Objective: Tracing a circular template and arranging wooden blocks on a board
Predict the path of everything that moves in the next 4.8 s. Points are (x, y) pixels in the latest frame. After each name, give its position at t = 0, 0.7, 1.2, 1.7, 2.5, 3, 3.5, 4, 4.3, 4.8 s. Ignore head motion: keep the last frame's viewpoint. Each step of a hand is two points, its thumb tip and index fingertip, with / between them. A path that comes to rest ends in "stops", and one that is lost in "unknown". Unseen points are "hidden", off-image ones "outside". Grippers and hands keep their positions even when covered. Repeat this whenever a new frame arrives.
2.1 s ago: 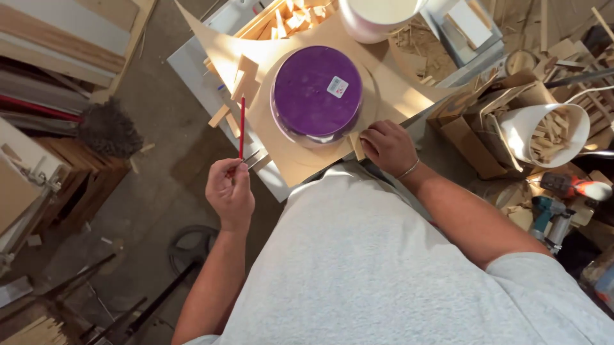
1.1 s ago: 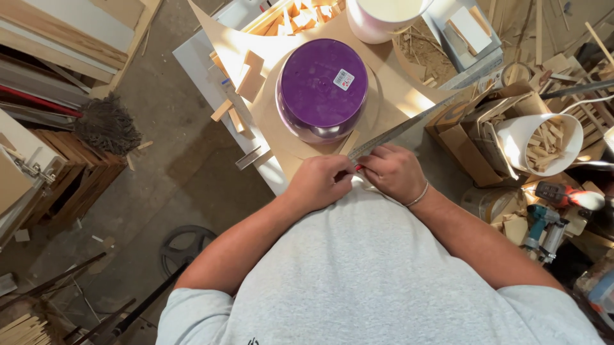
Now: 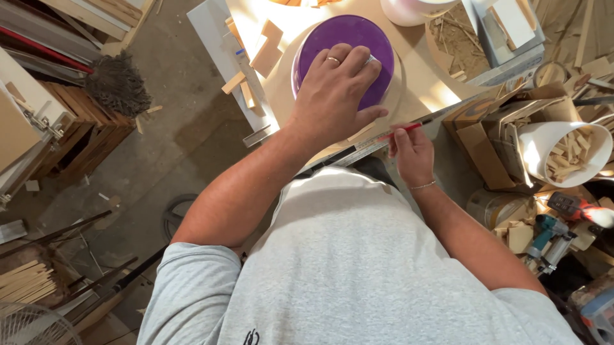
red pencil: (405, 127) (394, 138) (397, 134) (386, 137) (376, 143) (379, 142) (388, 143) (387, 142) (391, 142) (405, 136)
left hand: (385, 116)/(373, 71) (381, 117)/(375, 66) (379, 118)/(375, 67) (375, 117)/(369, 69) (372, 118)/(374, 65) (374, 121)/(374, 66) (372, 117)/(369, 68) (373, 115)/(373, 65) (379, 117)/(381, 59) (372, 116)/(383, 60)
right hand: (399, 128)/(390, 131) (385, 134)/(382, 135) (381, 132)/(375, 134) (374, 136)/(373, 132) (364, 135)/(365, 132) (365, 135)/(366, 131) (372, 136)/(372, 137) (370, 135)/(370, 134) (374, 133)/(373, 133) (384, 128)/(385, 122)

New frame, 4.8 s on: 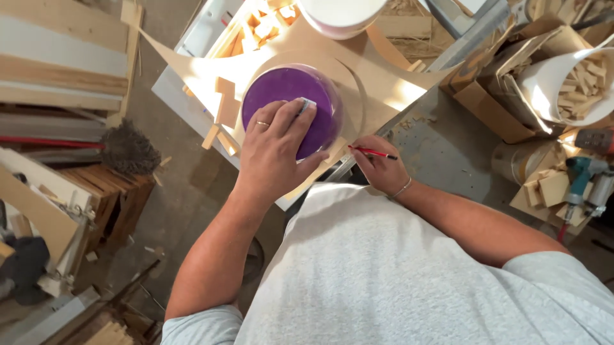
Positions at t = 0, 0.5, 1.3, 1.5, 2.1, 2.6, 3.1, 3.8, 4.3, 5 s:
red pencil: (373, 152) (352, 178) (326, 182) (324, 182) (332, 176) (339, 171) (350, 158) (363, 124) (363, 118) (366, 107)
small wooden spacer block: (337, 149) (330, 155) (324, 160) (321, 160) (324, 156) (327, 155) (334, 143) (343, 121) (344, 119) (346, 109)
left hand: (325, 156)/(314, 107) (298, 173)/(302, 127) (294, 179)/(297, 130) (293, 179)/(295, 131) (291, 176)/(295, 131) (289, 177)/(295, 132) (291, 179)/(298, 128) (313, 172)/(303, 127) (315, 171)/(304, 128) (328, 159)/(312, 124)
right hand: (351, 149)/(350, 144) (337, 164)/(339, 161) (325, 169)/(324, 166) (324, 167)/(320, 167) (327, 163)/(324, 162) (332, 161)/(329, 158) (338, 144)/(337, 143) (344, 116)/(342, 116) (348, 116)/(345, 113) (347, 107)/(347, 106)

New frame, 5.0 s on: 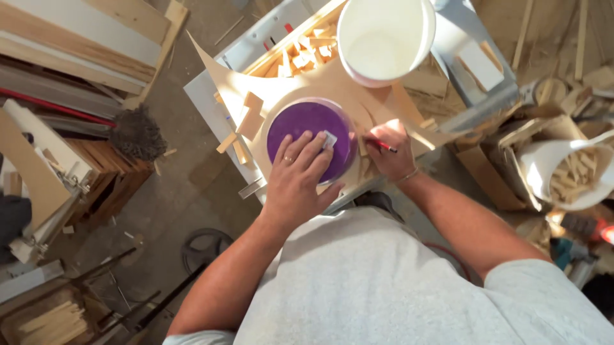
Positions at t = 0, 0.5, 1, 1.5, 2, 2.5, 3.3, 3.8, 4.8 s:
red pencil: (381, 145) (374, 119) (368, 107) (359, 96) (343, 85) (324, 81) (333, 68) (341, 79) (356, 97)
small wooden spacer block: (362, 143) (358, 124) (355, 117) (350, 110) (335, 98) (308, 93) (317, 95) stops
white plastic pot: (385, 38) (385, 38) (385, 38) (385, 38) (385, 38) (385, 38) (385, 38) (346, 11) (391, 28)
left hand: (340, 186)/(333, 151) (345, 174)/(332, 149) (344, 170)/(332, 149) (346, 167)/(332, 146) (345, 161)/(329, 144) (340, 155)/(326, 142) (341, 147)/(322, 143) (244, 143)/(236, 140) (309, 196)/(279, 188)
right hand: (364, 141)/(364, 140) (359, 116)/(357, 114) (353, 109)/(350, 106) (343, 105)/(341, 102) (326, 95)/(327, 93) (309, 93)/(312, 91) (316, 83)/(321, 84) (360, 0)/(362, 2) (355, 98)/(362, 103)

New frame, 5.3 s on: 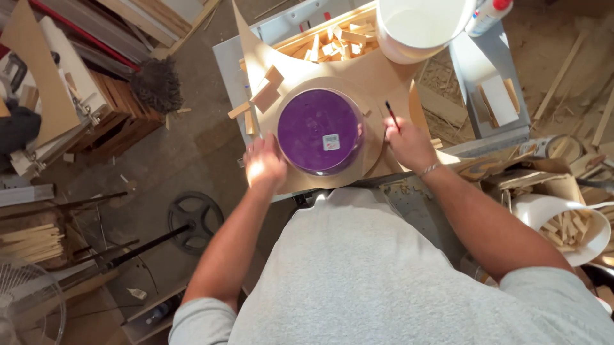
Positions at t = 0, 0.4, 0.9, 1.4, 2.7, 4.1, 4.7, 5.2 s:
purple plastic pot: (319, 131) (327, 125) (330, 119) stops
red pencil: (392, 116) (391, 171) (385, 149) (376, 164) (320, 190) (353, 188) (306, 186) (316, 187)
small wooden spacer block: (362, 104) (378, 134) (375, 141) (351, 168) (309, 169) (310, 168) (308, 168) (316, 168)
left hand: (286, 151)/(275, 144) (293, 102)/(296, 99) (299, 111)/(296, 87) (301, 110)/(302, 86) (322, 126)/(314, 97) (327, 137)/(328, 92) (327, 140)/(331, 89) (325, 137)/(333, 90)
right hand: (389, 128)/(385, 135) (385, 182)/(375, 175) (379, 150)/(391, 129) (364, 166)/(383, 152) (327, 173)/(326, 178) (347, 183)/(342, 185) (325, 181)/(314, 173) (337, 179)/(325, 178)

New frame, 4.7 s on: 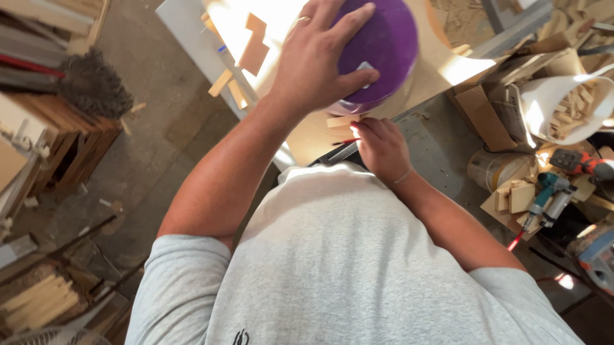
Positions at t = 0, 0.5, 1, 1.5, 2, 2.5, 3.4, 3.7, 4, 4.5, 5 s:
purple plastic pot: (366, 53) (366, 53) (366, 53) (366, 53) (364, 53) (368, 52) (385, 52) (385, 87) (280, 30) (334, 77) (584, 143)
red pencil: (347, 142) (357, 139) (387, 75) (418, 9) (430, 33) (427, 34) (428, 21) (427, 36) (405, 63) (421, 29) (451, 45)
small wooden spacer block: (342, 122) (349, 119) (452, 61) outside stops
left hand: (374, 77)/(371, 5) (372, 75)/(373, 5) (290, 69)/(289, 55) (298, 76)/(299, 67) (306, 72)/(307, 65) (306, 73)/(307, 64) (323, 70)/(309, 65) (291, 96)/(299, 100) (245, 125)/(240, 147) (280, 145)/(258, 182) (447, 190)/(411, 181)
right hand: (367, 130)/(353, 124) (376, 124)/(364, 126) (453, 79)/(466, 79) (411, 17)/(428, 10) (414, 46)/(417, 71) (418, 47)/(418, 72) (419, 38)/(410, 54) (406, 76)/(395, 84) (414, 74)/(410, 63) (421, 50)/(430, 29) (523, 191)/(549, 120)

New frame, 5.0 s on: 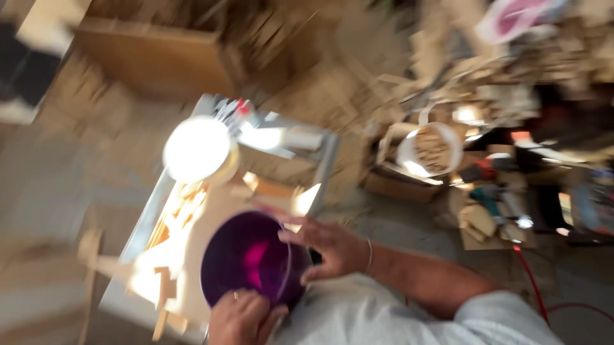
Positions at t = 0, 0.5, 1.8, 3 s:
purple plastic pot: (254, 261) (337, 290) (405, 129) (303, 115)
white-faced wooden block: (302, 140) (302, 140) (302, 141) (271, 169)
left hand: (286, 307)/(259, 319) (347, 342)/(320, 329) (323, 154)/(311, 131) (275, 169)/(256, 157)
right hand: (304, 283)/(282, 237) (360, 336)/(379, 320) (417, 172)/(429, 159) (325, 152)/(330, 141)

